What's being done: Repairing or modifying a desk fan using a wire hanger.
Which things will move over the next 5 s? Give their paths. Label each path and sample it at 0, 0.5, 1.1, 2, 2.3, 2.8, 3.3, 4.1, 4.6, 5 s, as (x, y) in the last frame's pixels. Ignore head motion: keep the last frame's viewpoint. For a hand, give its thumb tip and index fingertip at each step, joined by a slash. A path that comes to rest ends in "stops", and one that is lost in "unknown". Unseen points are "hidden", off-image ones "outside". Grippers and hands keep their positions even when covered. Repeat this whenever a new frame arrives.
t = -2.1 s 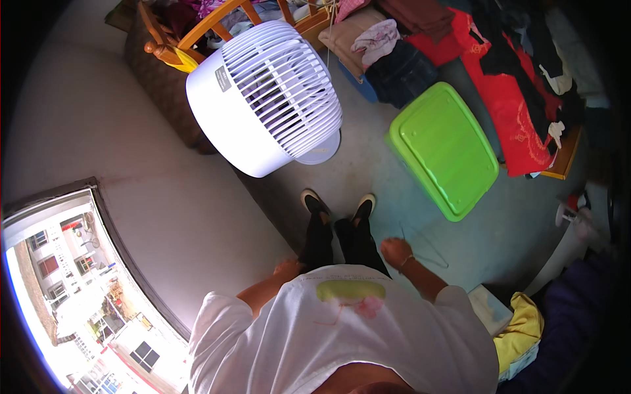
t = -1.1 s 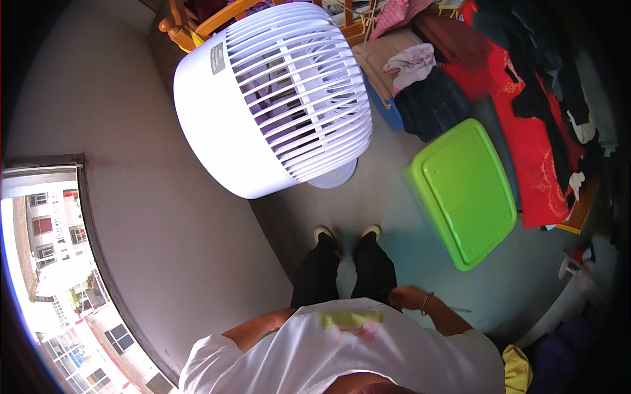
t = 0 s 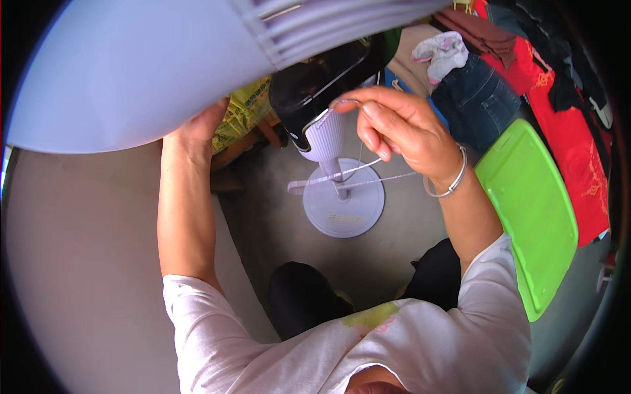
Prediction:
purple wire clothes hanger: (370, 165) (358, 138) (334, 123) (311, 126) (326, 121) (335, 125) (309, 116) (323, 141) (336, 123) (314, 123)
lavender pedestal fan: (197, 49) (174, 33) (176, 11) outside outside outside outside outside outside outside
left hand: (178, 54)/(196, 37) (180, 46)/(205, 25) (179, 47)/(205, 28) (183, 58)/(200, 46) (185, 49)/(201, 36) (187, 38)/(206, 27) (190, 52)/(203, 42) (195, 55)/(212, 43) (191, 54)/(208, 40) (193, 51)/(220, 39)
right hand: (370, 103)/(342, 111) (372, 61)/(363, 52) (355, 78)/(345, 56) (325, 57)/(313, 42) (321, 47)/(303, 39) (330, 50)/(316, 43) (306, 50)/(312, 43) (311, 75)/(301, 95) (342, 60)/(337, 49) (312, 69)/(316, 59)

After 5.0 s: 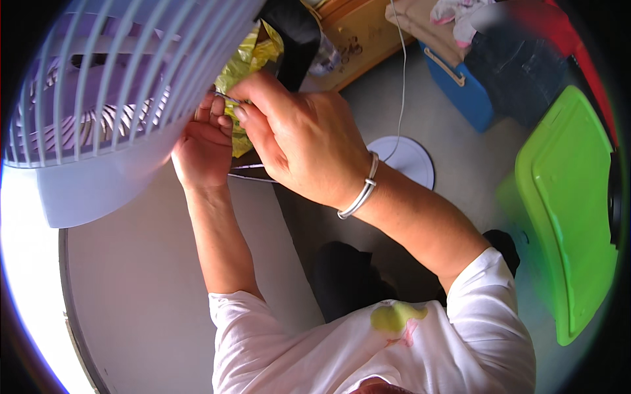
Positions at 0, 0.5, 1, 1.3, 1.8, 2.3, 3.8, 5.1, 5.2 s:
purple wire clothes hanger: (264, 171) (289, 200) (287, 180) (268, 178) (298, 167) (303, 169) (303, 176) (284, 172) (277, 176)
lavender pedestal fan: (113, 94) (109, 103) (109, 103) (109, 103) (106, 65) (99, 77) (103, 88) (124, 68) (122, 67)
left hand: (171, 109)/(192, 85) (254, 161)/(259, 162) (224, 160)/(224, 153) (88, 222)/(55, 211) (95, 157)/(43, 173) (98, 188)/(42, 196) (94, 212)/(48, 213) unknown
right hand: (252, 112)/(249, 102) (276, 159)/(273, 139) (287, 143)/(281, 154) (255, 135)/(249, 147) (263, 108)/(255, 117) (256, 119)/(251, 129) (258, 115)/(253, 125) (268, 113)/(260, 128) (253, 122)/(246, 137)

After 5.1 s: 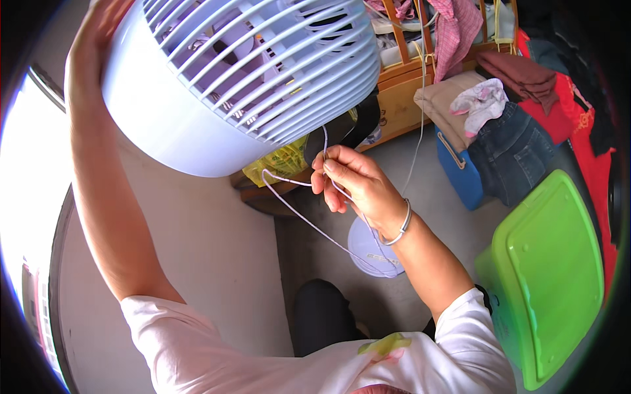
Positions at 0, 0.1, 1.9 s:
purple wire clothes hanger: (333, 207) (329, 208) (376, 264)
lavender pedestal fan: (240, 71) (241, 70) (245, 137)
left hand: (119, 4)/outside outside (57, 71)/(84, 49)
right hand: (335, 161)/(324, 169) (324, 163)/(314, 172) (332, 209)/(324, 216)

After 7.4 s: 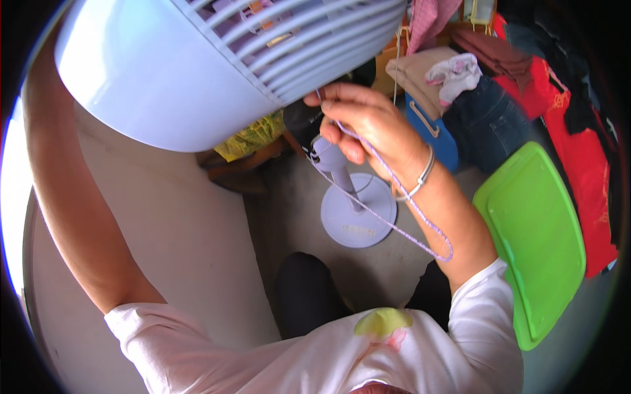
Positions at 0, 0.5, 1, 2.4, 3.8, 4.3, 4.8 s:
purple wire clothes hanger: (373, 177) (368, 180) (369, 177) (354, 171) (352, 184) (379, 176) (377, 181)
lavender pedestal fan: hidden (179, 51) (185, 41) (233, 20) (223, 25) (205, 42) (198, 35)
right hand: (327, 107)/(311, 107) (317, 97)/(313, 113) (316, 87)/(308, 101) (325, 93)/(309, 97) (329, 124)/(314, 124) (343, 115)/(324, 114) (336, 93)/(317, 103)

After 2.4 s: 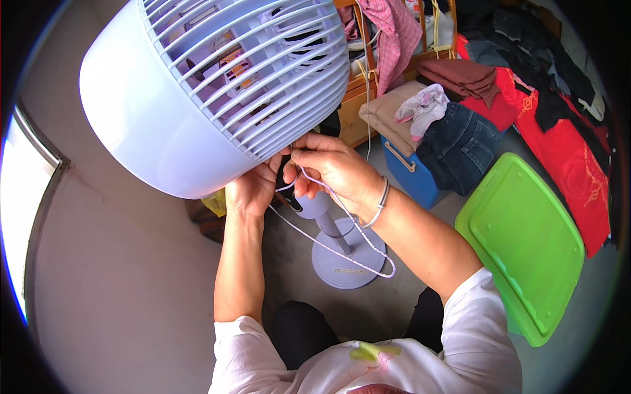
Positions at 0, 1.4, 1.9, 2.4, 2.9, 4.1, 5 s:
purple wire clothes hanger: (327, 217) (326, 229) (350, 218) (348, 223) (345, 229) (371, 202) (325, 224)
lavender pedestal fan: (215, 87) (207, 90) (191, 107) (184, 103) (196, 94) (167, 65) (198, 93)
left hand: (238, 143)/(262, 130) (236, 148)/(251, 129) (231, 140)/(250, 124) (238, 148)/(249, 123) (238, 153)/(244, 127) (206, 123)/(225, 95) (239, 172)/(244, 127)
right hand: (295, 151)/(283, 155) (302, 178)/(289, 179) (312, 169)/(297, 170) (304, 151)/(289, 161) (319, 178)/(305, 185) (357, 168)/(341, 202) (331, 162)/(315, 181)

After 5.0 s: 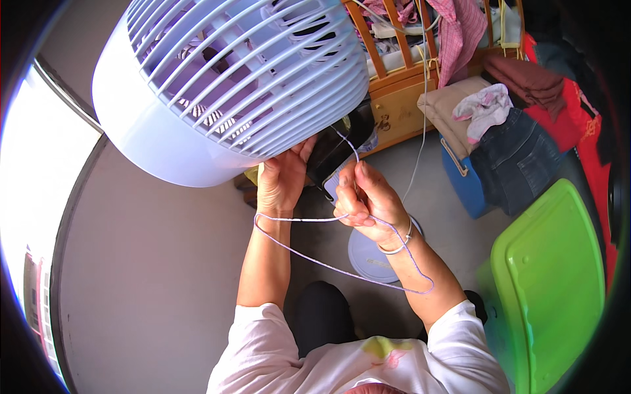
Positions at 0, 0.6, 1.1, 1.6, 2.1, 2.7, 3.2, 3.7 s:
purple wire clothes hanger: (347, 231) (353, 236) (384, 230) (381, 229) (373, 224) (368, 243) (382, 250) (373, 254)
lavender pedestal fan: (229, 81) (245, 99) (245, 101) (207, 120) (187, 96) (221, 117) (234, 117) (235, 109)
left hand: (267, 164)/(282, 113) (276, 196)/(296, 139) (268, 193)/(291, 128) (225, 191)/(265, 122) (199, 181)/(267, 120) (241, 191)/(274, 125) (256, 193)/(284, 129) (299, 161)/(308, 143)
right hand: (366, 165)/(345, 185) (341, 155)/(326, 180) (336, 155)/(330, 184) (327, 155)/(317, 187) (322, 153)/(314, 170) (363, 180)/(340, 169) (388, 187)/(366, 178) (380, 201)/(366, 204)

